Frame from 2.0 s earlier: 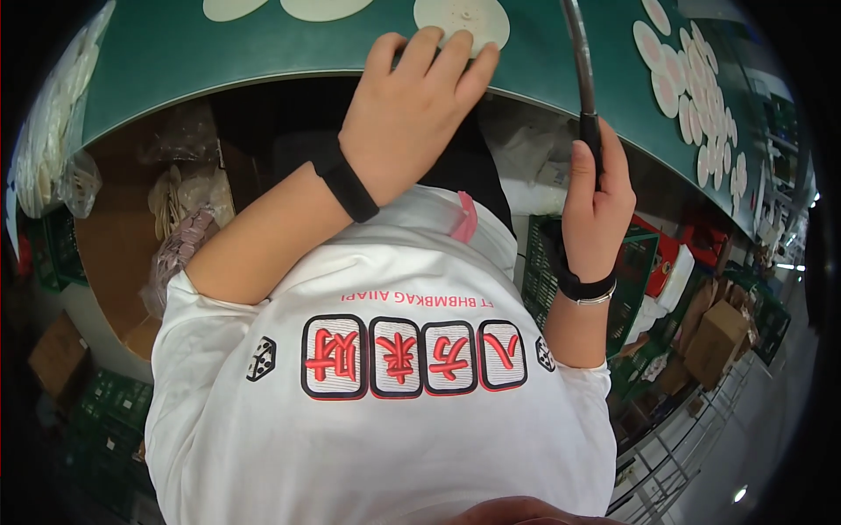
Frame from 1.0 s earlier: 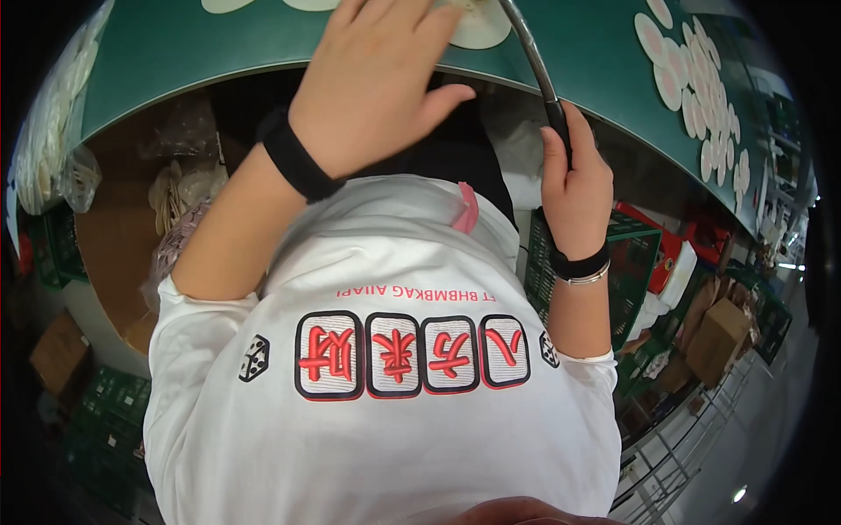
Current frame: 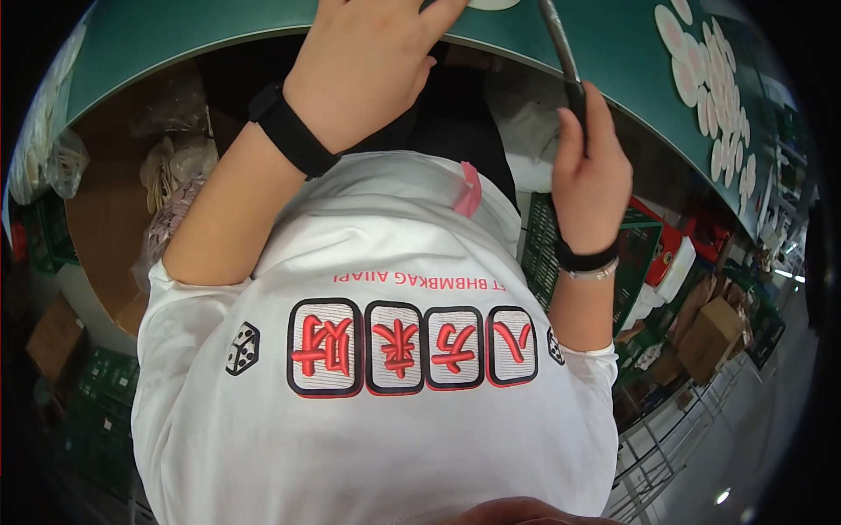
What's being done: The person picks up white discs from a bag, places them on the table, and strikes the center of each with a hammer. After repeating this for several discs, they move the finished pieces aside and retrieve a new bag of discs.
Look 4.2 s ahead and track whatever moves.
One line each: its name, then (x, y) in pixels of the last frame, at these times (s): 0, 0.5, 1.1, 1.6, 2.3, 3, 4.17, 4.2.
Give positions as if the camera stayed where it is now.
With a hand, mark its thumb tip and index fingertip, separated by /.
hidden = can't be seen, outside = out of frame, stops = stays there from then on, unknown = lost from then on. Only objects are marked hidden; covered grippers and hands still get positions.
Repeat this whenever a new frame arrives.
hammer with black grip and yellow tip: (565, 54) (622, 70) (593, 68) (591, 61) (683, 53) (692, 58) (640, 58) (590, 57)
white disc with pink center: (490, 1) hidden hidden outside (611, 72) outside outside outside
left hand: (433, 52)/outside (426, 22)/outside (426, 28)/outside (456, 21)/outside (548, 8)/(547, 36) outside (483, 42)/outside (482, 41)/outside
right hand: (584, 118)/(605, 88) (576, 137)/(597, 107) (561, 143)/(593, 112) (583, 130)/(602, 101) (622, 101)/(623, 100) (647, 104)/(633, 111) (614, 131)/(641, 98) (619, 131)/(648, 99)

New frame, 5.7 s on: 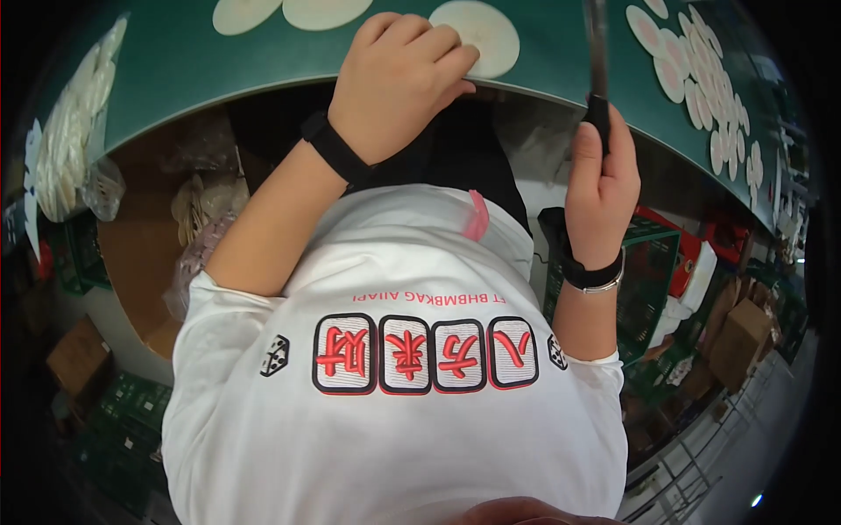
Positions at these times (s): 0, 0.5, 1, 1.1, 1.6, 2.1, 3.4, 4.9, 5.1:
hammer with black grip and yellow tip: (598, 60) (639, 67) (641, 75) (641, 73) (747, 109) (680, 68) (478, 14) (461, 54) (463, 48)
white disc with pink center: (473, 39) (506, 108) (509, 119) (511, 118) (666, 67) (644, 32) stops
white disc with pink center: (326, 4) (326, 4) (326, 4) (326, 4) (326, 4) (338, 2) (424, 5) (399, 1) (396, 3)
left hand: (449, 84)/(467, 50) (509, 64)/(510, 76) (524, 100)/(526, 97) (535, 112)/(535, 98) (545, 106)/(548, 84) (354, 29)/outside (373, 97)/(376, 35) (396, 118)/(396, 54) (360, 63)/(332, 5)
right hand: (576, 124)/(588, 100) (580, 119)/(588, 113) (585, 123)/(591, 121) (586, 123)/(593, 122) (707, 99)/(706, 108) (648, 114)/(636, 110) (511, 96)/(523, 59) (490, 124)/(500, 83) (500, 116)/(509, 75)

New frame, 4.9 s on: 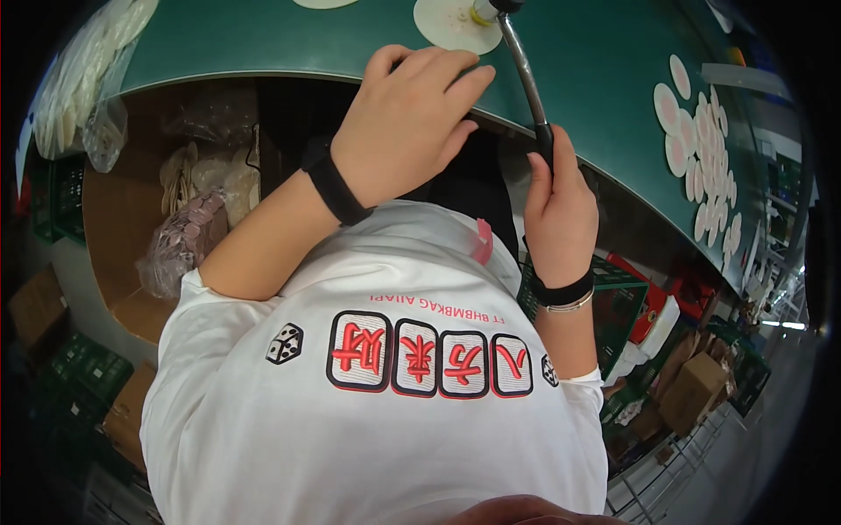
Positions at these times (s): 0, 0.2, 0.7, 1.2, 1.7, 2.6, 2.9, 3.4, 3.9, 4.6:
hammer with black grip and yellow tip: (531, 91) (536, 87) (597, 115) (559, 118) (494, 131) (602, 116) (579, 119) (603, 119) (598, 123) (678, 143)
white disc with pink center: (459, 20) (457, 20) (446, 27) (452, 45) (448, 53) (454, 54) (451, 38) (493, 145) (491, 155) (579, 142)
left hand: (465, 129)/(488, 74) (455, 69)/(457, 9) (454, 107)/(436, 37) (450, 113)/(442, 35) (437, 107)/(419, 38) (464, 82)/(475, 46) (482, 41)/(470, 36) (502, 99)/(512, 134) (511, 143)/(513, 147) (545, 135)/(544, 131)
right hand: (539, 156)/(555, 124) (551, 152)/(565, 120) (552, 177)/(573, 140) (542, 182)/(557, 146) (501, 197)/(513, 159) (573, 176)/(566, 153) (561, 180)/(552, 166) (549, 173)/(551, 168) (551, 168)/(547, 166) (644, 165)/(640, 169)

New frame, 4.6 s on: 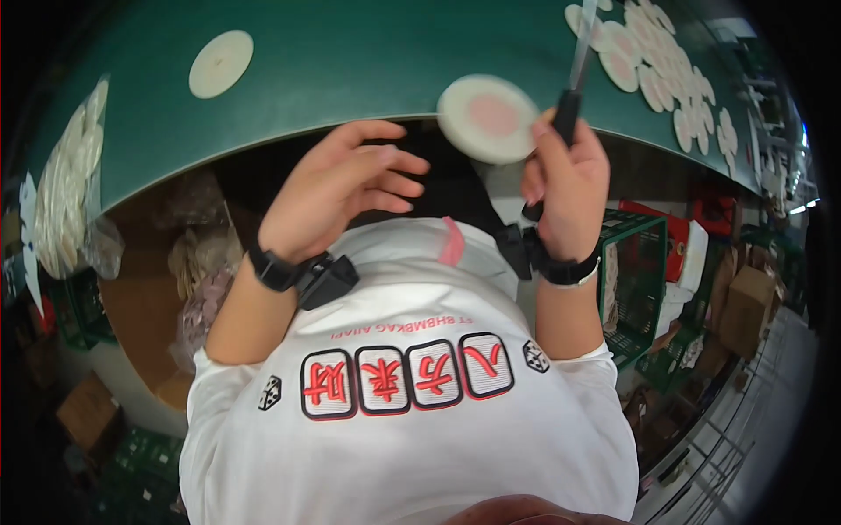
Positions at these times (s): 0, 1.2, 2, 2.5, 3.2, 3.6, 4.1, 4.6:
hammer with black grip and yellow tip: (577, 71) (375, 89) (351, 79) (316, 150) (389, 81) (363, 97) (348, 116) (324, 151)
white disc with pink center: (221, 63) (305, 70) (308, 67) (319, 83) (292, 84) (304, 79) (302, 87) (303, 89)
left hand: (392, 150)/(408, 138) (281, 167)/(265, 121) (276, 175)/(262, 125) (288, 184)/(276, 140) (301, 177)/(286, 129) (282, 165)/(248, 122) (273, 189)/(249, 142) (277, 163)/(242, 153)
right hand: (544, 118)/(544, 124) (405, 167)/(404, 127) (382, 157)/(384, 103) (370, 186)/(365, 144) (408, 165)/(415, 130) (373, 163)/(376, 125) (372, 178)/(370, 137) (372, 191)/(364, 154)

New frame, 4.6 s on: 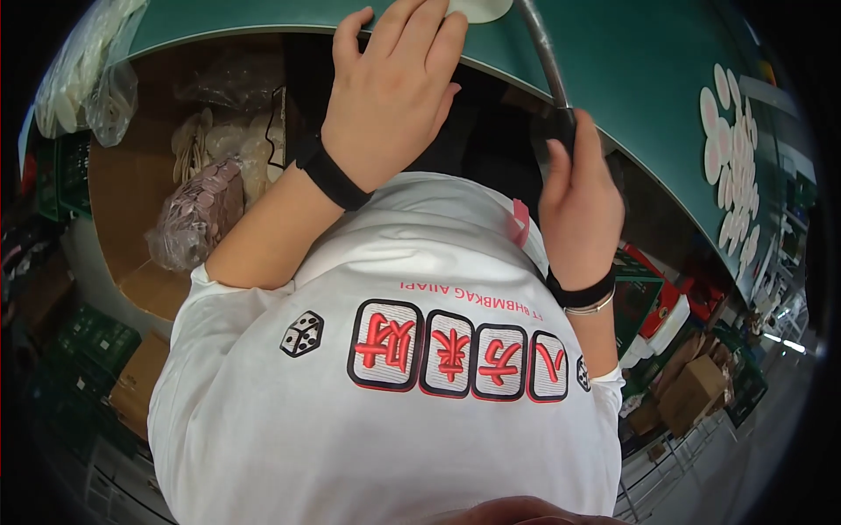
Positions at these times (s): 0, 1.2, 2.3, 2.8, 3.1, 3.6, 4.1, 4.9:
hammer with black grip and yellow tip: (553, 75) (664, 84) (658, 113) (632, 98) (657, 107) (634, 101) (662, 103) (586, 83)
white disc with pink center: (473, 3) (552, 8) (582, 5) (569, 2) (566, 7) (555, 11) (551, 14) (541, 16)
left hand: (459, 51)/(471, 10) (536, 38)/outside outside (553, 53)/(566, 20) (550, 57)/(565, 25) (535, 66)/(545, 30) (535, 66)/(544, 34) (526, 66)/(531, 36)
right hand: (580, 144)/(606, 109) (633, 144)/(633, 130) (644, 176)/(640, 159) (643, 172)/(663, 139) (645, 178)/(667, 147) (622, 172)/(639, 140) (630, 163)/(659, 132) (610, 159)/(633, 119)

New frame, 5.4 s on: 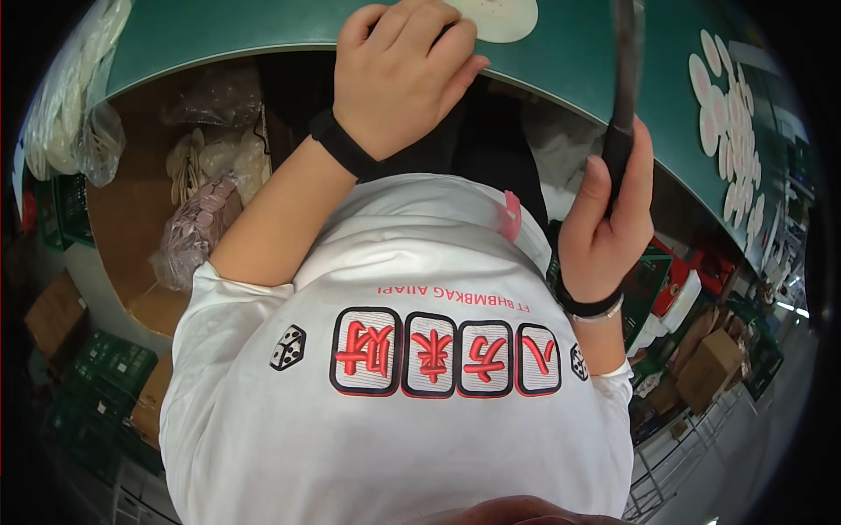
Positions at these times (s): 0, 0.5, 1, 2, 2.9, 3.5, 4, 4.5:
hammer with black grip and yellow tip: (627, 83) (562, 100) (627, 112) (621, 82) (737, 150) (786, 214) (789, 161) (780, 167)
white disc with pink center: (489, 9) (532, 53) (538, 96) hidden hidden (807, 241) hidden hidden
left hand: (479, 54)/(484, 20) (484, 59)/(483, 32) (480, 57)/(475, 28) (531, 52)/(549, 29) (640, 109)/(632, 118) (660, 154)/(658, 122) unknown
right hand: (583, 150)/(605, 106) (576, 166)/(601, 128) (579, 182)/(613, 141) (620, 166)/(619, 129) (699, 170)/(696, 166) (769, 188)/(764, 192) (770, 175)/(766, 163) (764, 185)/(761, 172)

